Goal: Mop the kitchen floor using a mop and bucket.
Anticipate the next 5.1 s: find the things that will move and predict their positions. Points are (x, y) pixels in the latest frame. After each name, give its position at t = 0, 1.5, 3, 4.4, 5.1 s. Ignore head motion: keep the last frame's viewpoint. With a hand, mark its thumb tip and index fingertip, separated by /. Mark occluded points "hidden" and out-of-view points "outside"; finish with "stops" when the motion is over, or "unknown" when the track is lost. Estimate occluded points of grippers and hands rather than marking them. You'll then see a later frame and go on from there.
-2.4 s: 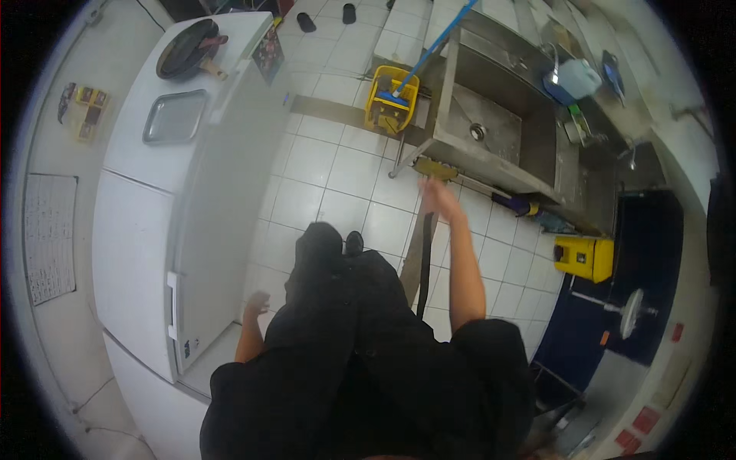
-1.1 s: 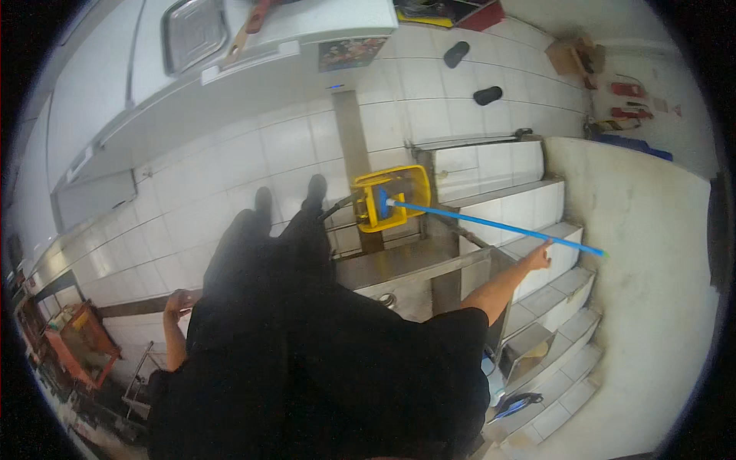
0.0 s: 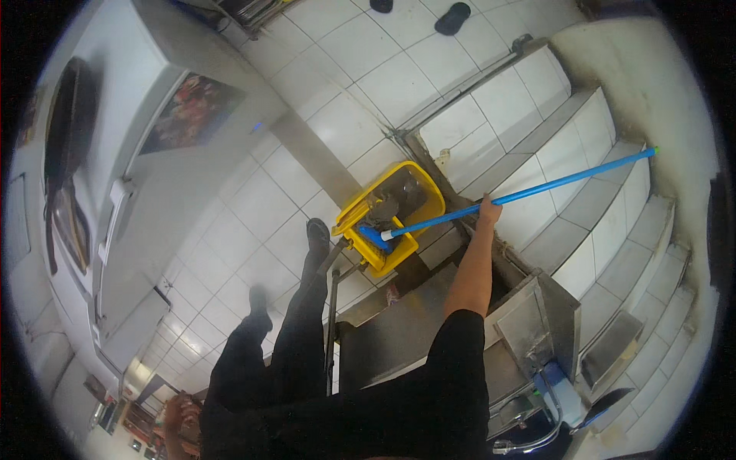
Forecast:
blue-handled string mop: (497, 201) (250, 447) (125, 424) stops
left hand: (185, 403)/(187, 400) (250, 390)/(249, 385) (239, 419)/(238, 417) (144, 420)/(145, 417) (158, 424)/(158, 422)

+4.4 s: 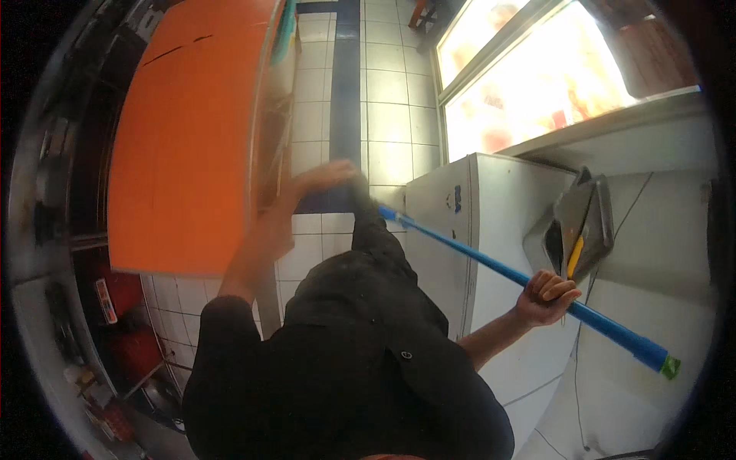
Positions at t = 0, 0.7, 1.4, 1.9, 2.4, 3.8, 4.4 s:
blue-handled string mop: (506, 271) outside outside outside outside outside outside
left hand: (352, 176)/(354, 175) (286, 73)/(290, 78) outside outside outside outside outside
right hand: (578, 298)/(552, 300) outside outside outside outside outside outside

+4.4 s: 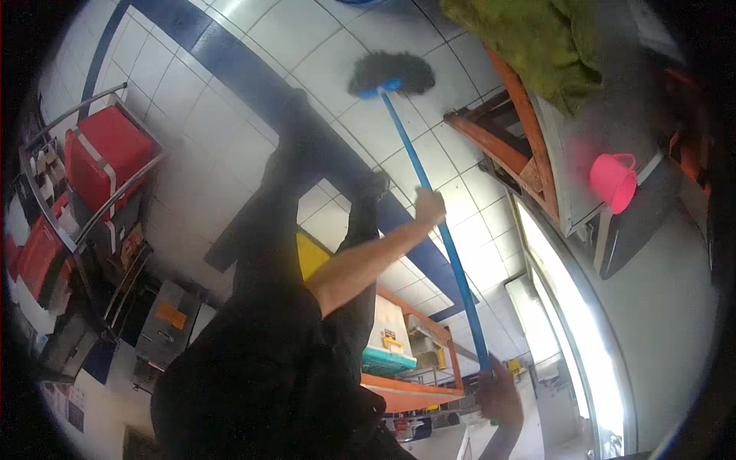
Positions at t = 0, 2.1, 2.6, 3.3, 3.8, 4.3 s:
blue-handled string mop: (435, 209) (441, 277) (482, 305) (389, 257) (504, 319) (515, 335)
left hand: (435, 193)/(424, 193) (419, 242)/(419, 239) (480, 310)/(475, 307) (354, 181)/(351, 181) (492, 305)/(489, 303) (504, 320)/(502, 318)
right hand: (478, 380)/(479, 364) (482, 374)/(483, 359) (509, 440)/(501, 436) (464, 338)/(454, 338) (526, 410)/(518, 413) (526, 413)/(522, 416)

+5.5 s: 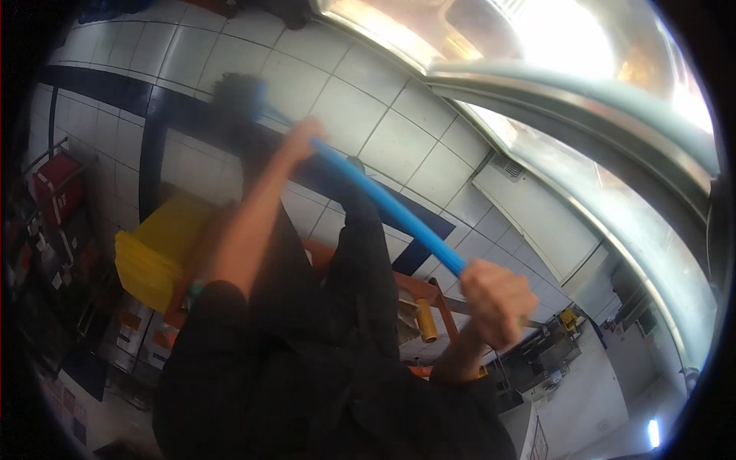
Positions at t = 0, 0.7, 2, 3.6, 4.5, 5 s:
blue-handled string mop: (351, 172) (471, 212) (413, 225) (430, 222) (416, 226) (231, 217)
left hand: (324, 140)/(315, 140) (481, 202)/(474, 202) (362, 183)/(363, 179) (414, 190)/(417, 197) (419, 205)/(426, 212) (219, 193)/(219, 190)
right hand: (503, 322)/(491, 323) (513, 411)/(514, 404) (507, 331)/(493, 327) (509, 317)/(510, 309) (537, 352)/(545, 332) (291, 279)/(294, 263)

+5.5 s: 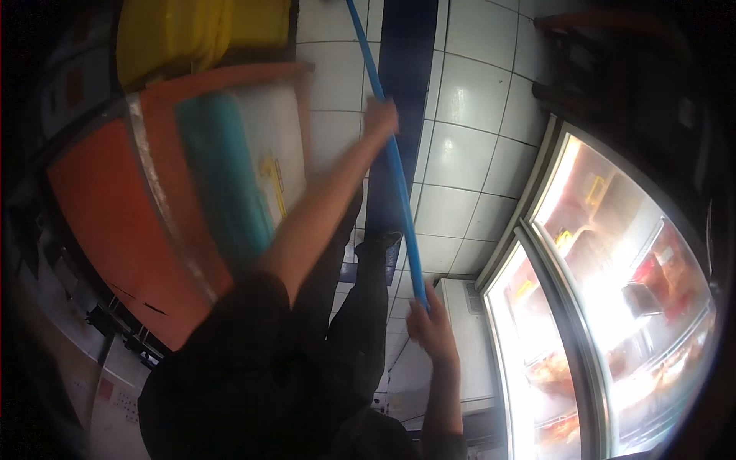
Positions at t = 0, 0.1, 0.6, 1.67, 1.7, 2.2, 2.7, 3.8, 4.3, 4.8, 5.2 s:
blue-handled string mop: (390, 138) (440, 210) (434, 240) (430, 334) (419, 332) (431, 366) (330, 286) (369, 355) (363, 342) (355, 356) (355, 312)
left hand: (394, 113)/(386, 109) (421, 173)/(413, 168) (436, 221)/(432, 224) (413, 310)/(411, 302) (408, 313)/(405, 307) (439, 350)/(437, 352) (385, 248)/(383, 249) (369, 333)/(366, 332) (365, 319)/(362, 317) (360, 338)/(357, 338) (357, 268)/(354, 267)
right hand: (414, 306)/(415, 288) (434, 372)/(436, 356) (452, 424)/(459, 406) (410, 421)/(409, 417) (407, 425)/(408, 419) (414, 451)/(423, 443) (395, 388)/(396, 380) (378, 417)/(378, 409) (378, 402)/(375, 396) (370, 416)/(369, 410) (361, 369)/(357, 361)

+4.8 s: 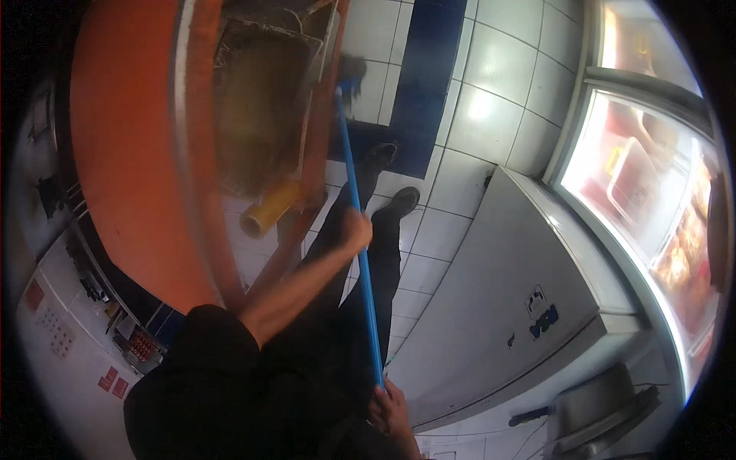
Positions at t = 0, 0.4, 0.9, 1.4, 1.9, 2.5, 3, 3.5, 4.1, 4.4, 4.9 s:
blue-handled string mop: (360, 236) (378, 118) (407, 278) (390, 71) (436, 305) (448, 272) (463, 261) (405, 374) (404, 374) (396, 340) (387, 370)
left hand: (372, 215)/(366, 217) (387, 78)/(380, 80) (411, 264)/(402, 262) (406, 41)/(403, 42) (441, 287)/(431, 284) (456, 254)/(446, 251) (455, 203)/(472, 200) (400, 364)/(398, 353) (397, 374)/(399, 373) (395, 304)/(390, 297) (383, 350)/(385, 346)
right hand: (378, 388)/(374, 376) (378, 232)/(367, 224) (401, 430)/(391, 419) (401, 178)/(386, 168) (413, 447)/(405, 439) (413, 414)/(401, 398) (423, 327)/(421, 311) (383, 455)/(389, 447) outside (398, 416)/(391, 412) (371, 430)/(370, 431)

